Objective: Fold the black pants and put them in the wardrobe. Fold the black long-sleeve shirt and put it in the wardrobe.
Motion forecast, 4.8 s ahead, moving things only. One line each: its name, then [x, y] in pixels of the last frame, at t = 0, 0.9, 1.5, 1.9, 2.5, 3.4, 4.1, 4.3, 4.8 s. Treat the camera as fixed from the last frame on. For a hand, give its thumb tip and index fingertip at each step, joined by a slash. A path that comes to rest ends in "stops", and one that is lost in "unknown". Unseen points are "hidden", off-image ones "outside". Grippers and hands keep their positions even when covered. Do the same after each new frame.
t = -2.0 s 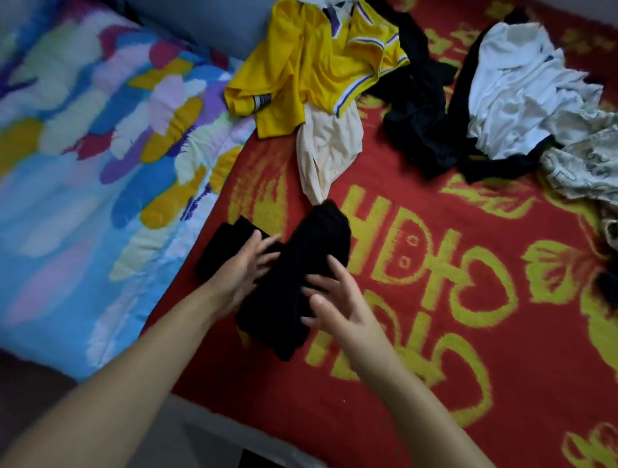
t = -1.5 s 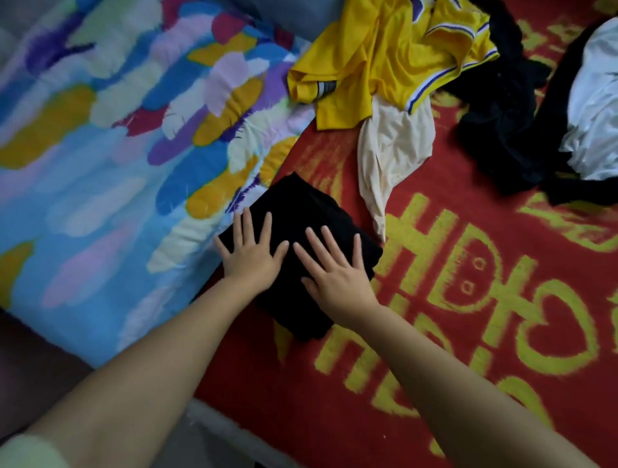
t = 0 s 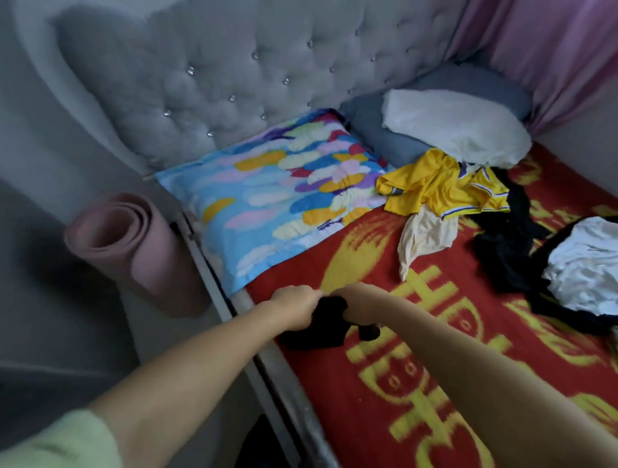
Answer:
black pants: [323, 323] outside outside outside outside outside hidden hidden hidden
left hand: [313, 310]/[326, 299] outside outside outside outside outside outside outside outside
right hand: [344, 310]/[338, 310] outside outside [5, 328]/outside [21, 350]/[21, 335] outside outside outside outside

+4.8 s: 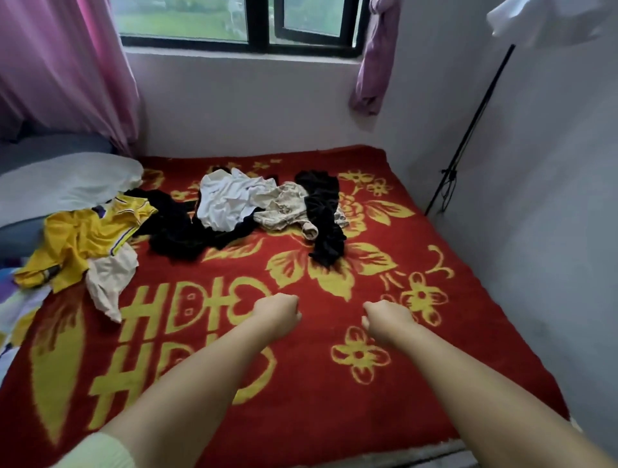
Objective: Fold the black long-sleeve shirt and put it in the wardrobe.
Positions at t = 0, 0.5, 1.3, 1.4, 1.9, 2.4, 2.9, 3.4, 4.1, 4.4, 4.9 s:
black long-sleeve shirt: [323, 212] [323, 212] [327, 219] [326, 218] [320, 227] [296, 173] [285, 200] [277, 312] [275, 310] [281, 271] [291, 163]
left hand: [299, 305]/[292, 307] [316, 280]/[312, 284] [316, 255]/[321, 247] [312, 257]/[317, 248] [297, 254]/[307, 243] [188, 122]/[191, 122] [167, 66]/[165, 88] [245, 292]/[245, 287] [270, 364]/[274, 365] [273, 256]/[266, 258] [202, 64]/[203, 78]
right hand: [363, 311]/[369, 315] [352, 289]/[353, 288] [347, 288]/[345, 281] [347, 288]/[345, 280] [320, 268]/[320, 258] [332, 103]/[334, 109] [349, 76]/[351, 81] [326, 274]/[319, 270] [325, 339]/[323, 340] [314, 233]/[319, 241] [335, 83]/[340, 74]

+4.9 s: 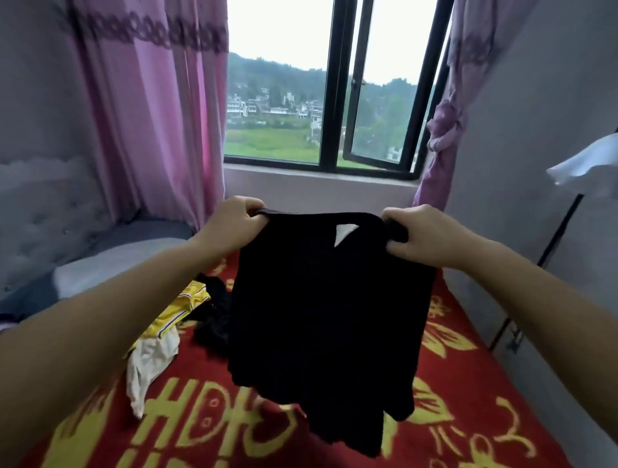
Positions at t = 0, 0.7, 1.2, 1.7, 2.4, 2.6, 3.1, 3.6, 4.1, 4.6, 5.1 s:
black long-sleeve shirt: [328, 318] [337, 336] [336, 330] [333, 316] [339, 324] [316, 314] [271, 310] [273, 308] [242, 320] [245, 317] [257, 304]
left hand: [264, 215]/[263, 225] [250, 231]/[251, 241] [259, 230]/[268, 232] [294, 213]/[297, 220] [338, 212]/[346, 208] [322, 175]/[338, 167] [295, 218]/[302, 222] [235, 190]/[243, 187] [257, 206]/[266, 205] [224, 193]/[237, 190] [278, 186]/[280, 184]
right hand: [383, 243]/[388, 236] [422, 246]/[415, 235] [428, 222]/[414, 234] [404, 198]/[399, 218] [360, 226]/[343, 204] [380, 312]/[369, 310] [322, 341]/[328, 354] [377, 276]/[373, 287] [311, 320]/[302, 281] [317, 277]/[307, 273] [262, 299]/[268, 275]

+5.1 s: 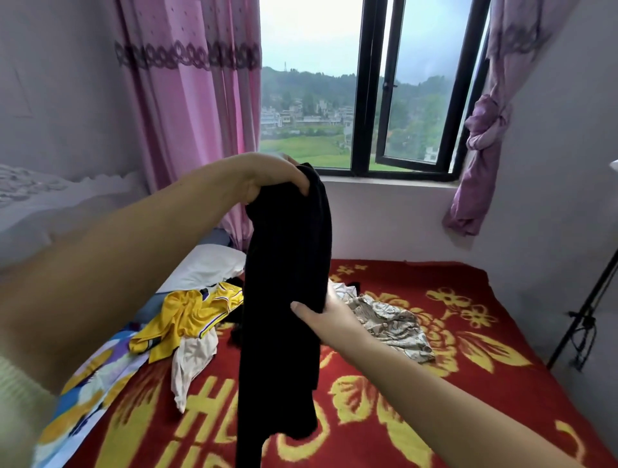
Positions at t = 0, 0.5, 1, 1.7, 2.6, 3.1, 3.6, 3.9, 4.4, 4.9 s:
black long-sleeve shirt: [285, 309] [311, 303] [290, 312] [301, 309] [313, 287] [314, 435] [307, 440] [300, 437] [297, 433] [296, 411]
left hand: [304, 194]/[307, 192] [281, 197]/[281, 194] [308, 185]/[303, 187] [254, 200]/[260, 196] [274, 270]/[283, 259] outside outside outside outside outside/[262, 446]
right hand: [291, 304]/[296, 281] [396, 281]/[388, 276] [342, 316]/[339, 311] [379, 289]/[387, 282] [421, 282]/[405, 278] outside [372, 449]/[370, 447] outside outside outside/[312, 443]

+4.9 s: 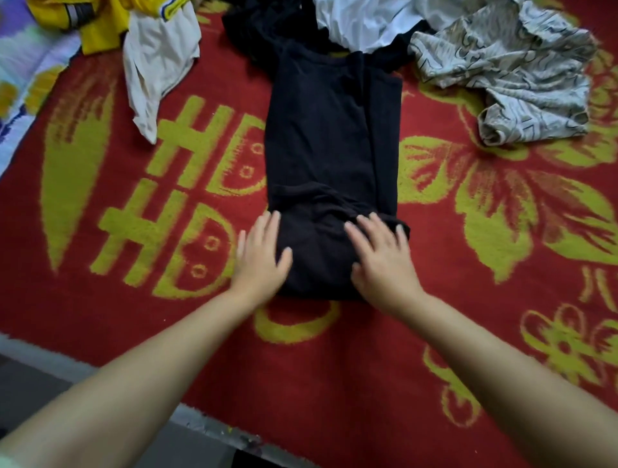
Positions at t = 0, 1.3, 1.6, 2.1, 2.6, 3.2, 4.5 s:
black long-sleeve shirt: [333, 178] [327, 233] [324, 282] [320, 267] [320, 266] [269, 265] hidden
left hand: [288, 249]/[275, 214] [279, 301]/[311, 259] [268, 320]/[306, 324] [312, 257]/[304, 227] [308, 325]/[310, 272] [215, 295]/[249, 237] unknown
right hand: [358, 269]/[352, 226] [363, 299]/[336, 262] [382, 324]/[338, 317] [327, 263]/[327, 233] [372, 333]/[351, 279] [322, 276]/[292, 228] unknown

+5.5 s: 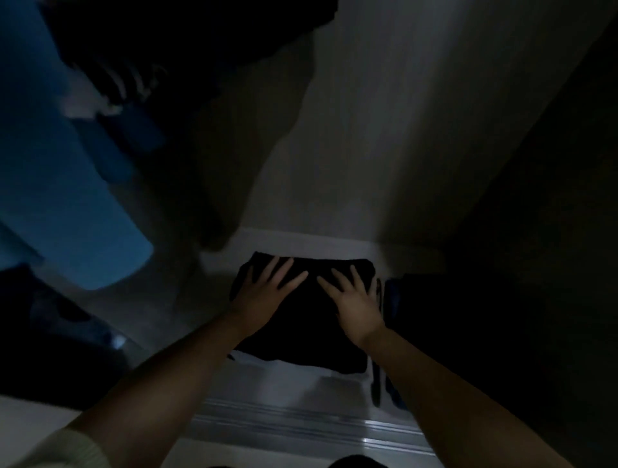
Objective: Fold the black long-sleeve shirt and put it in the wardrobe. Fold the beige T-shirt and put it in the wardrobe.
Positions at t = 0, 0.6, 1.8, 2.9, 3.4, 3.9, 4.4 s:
left hand: [292, 302]/[304, 270] [298, 333]/[310, 294] unknown
right hand: [329, 307]/[318, 273] [325, 332]/[326, 307] unknown

